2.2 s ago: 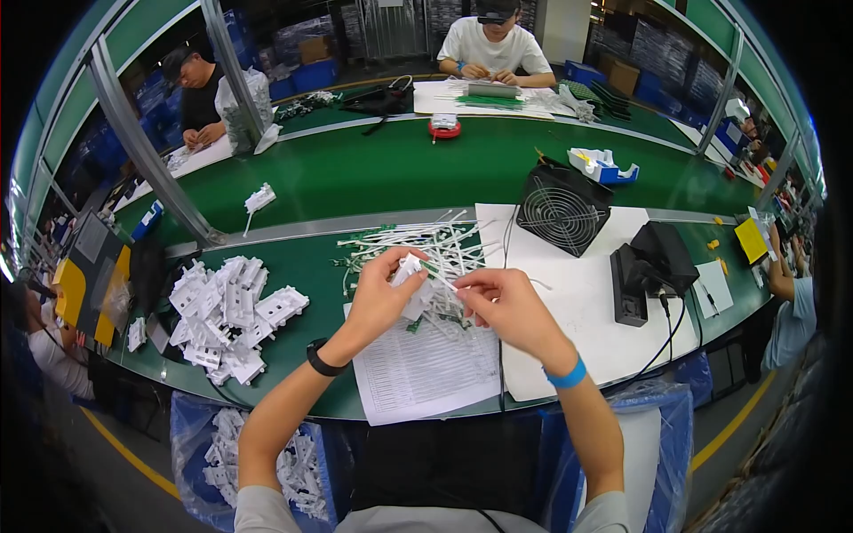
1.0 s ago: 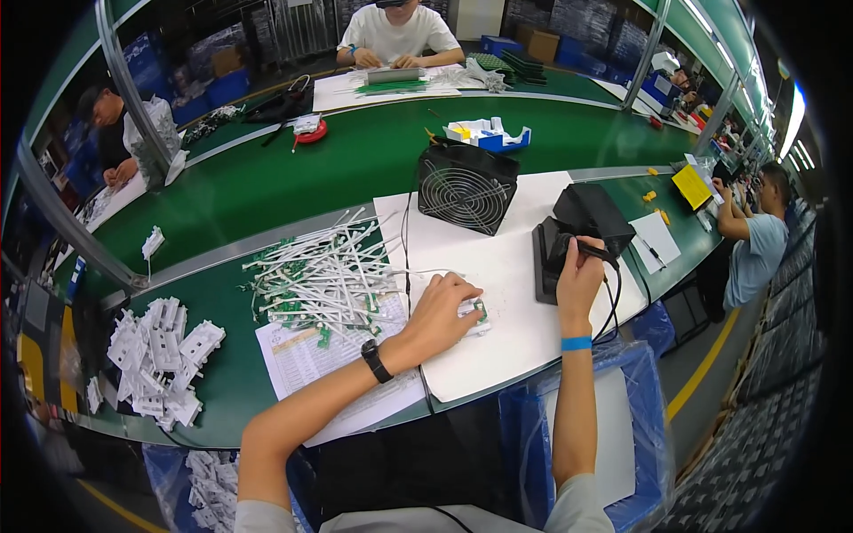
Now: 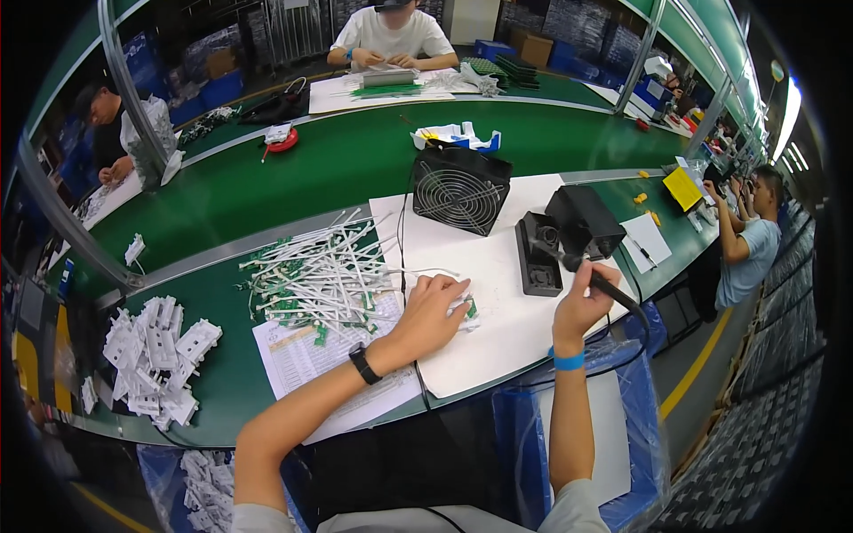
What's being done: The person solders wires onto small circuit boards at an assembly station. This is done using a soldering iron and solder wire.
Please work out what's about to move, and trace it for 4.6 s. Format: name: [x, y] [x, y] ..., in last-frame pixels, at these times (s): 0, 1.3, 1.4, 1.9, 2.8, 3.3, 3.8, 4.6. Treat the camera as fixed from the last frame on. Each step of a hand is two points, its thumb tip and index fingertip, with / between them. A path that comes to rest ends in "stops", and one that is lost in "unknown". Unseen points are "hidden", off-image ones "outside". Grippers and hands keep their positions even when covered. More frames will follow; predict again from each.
black soldering iron: [590, 276] [537, 309] stops
left hand: [468, 312]/[467, 287] [447, 340]/[468, 316] stops
right hand: [584, 261]/[588, 267] [538, 300]/[545, 307] [536, 300]/[543, 307] [531, 300]/[539, 307] [529, 302]/[536, 309] [530, 302]/[537, 309] stops

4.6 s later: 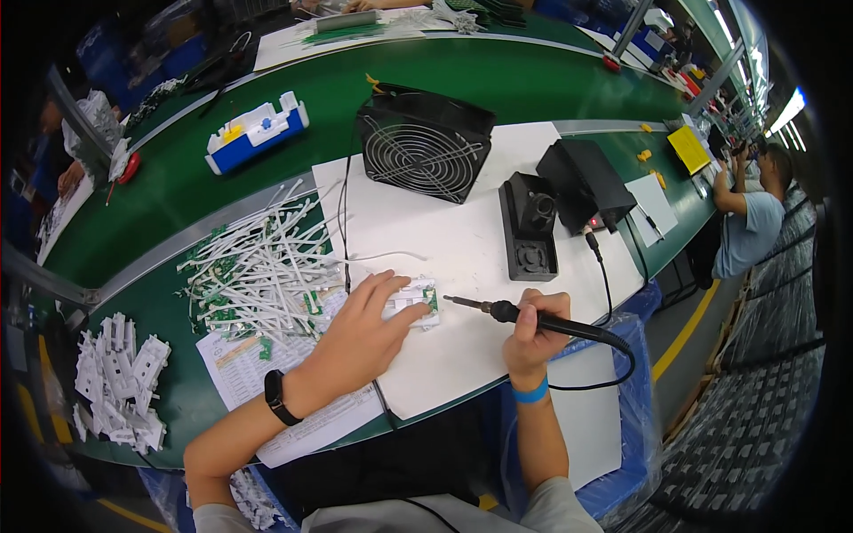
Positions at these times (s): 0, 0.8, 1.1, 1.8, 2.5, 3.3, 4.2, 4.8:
white plastic housing with green circuit board and wire: [414, 301] [412, 302] [419, 301] [436, 300] [453, 297] stops
black soldering iron: [525, 316] [514, 324] [512, 323] [534, 286] [526, 306] [523, 302] [543, 306] [543, 307]
right hand: [522, 303]/[528, 307] [495, 309]/[508, 312] [493, 311]/[506, 314] [514, 286]/[532, 276] [519, 290]/[527, 298] [517, 285]/[524, 296] [552, 293]/[548, 299] [549, 290]/[542, 297]

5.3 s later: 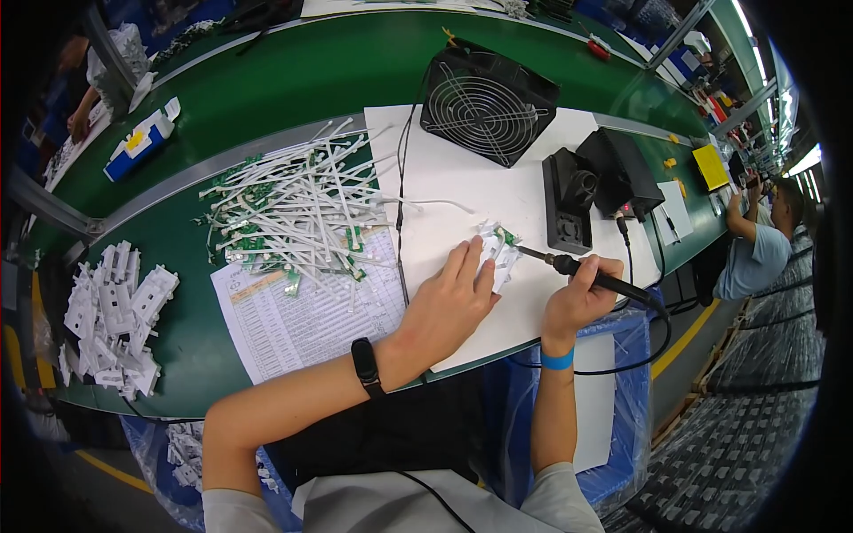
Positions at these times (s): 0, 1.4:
black soldering iron: [585, 272] [596, 197]
right hand: [592, 255]/[584, 265] [562, 217]/[580, 214]

